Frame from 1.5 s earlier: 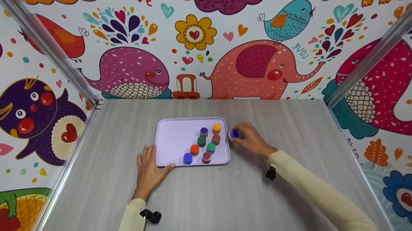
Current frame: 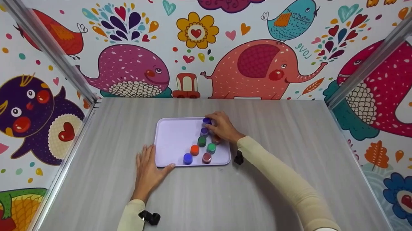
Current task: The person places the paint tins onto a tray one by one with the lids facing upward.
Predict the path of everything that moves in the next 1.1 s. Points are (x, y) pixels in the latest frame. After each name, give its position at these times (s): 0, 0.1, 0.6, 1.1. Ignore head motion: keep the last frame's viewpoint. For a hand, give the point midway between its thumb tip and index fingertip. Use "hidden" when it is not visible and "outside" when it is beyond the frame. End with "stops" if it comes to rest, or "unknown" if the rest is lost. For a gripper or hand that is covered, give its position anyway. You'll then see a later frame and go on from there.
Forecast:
right hand: (205, 125) (205, 125) (211, 127) (234, 136)

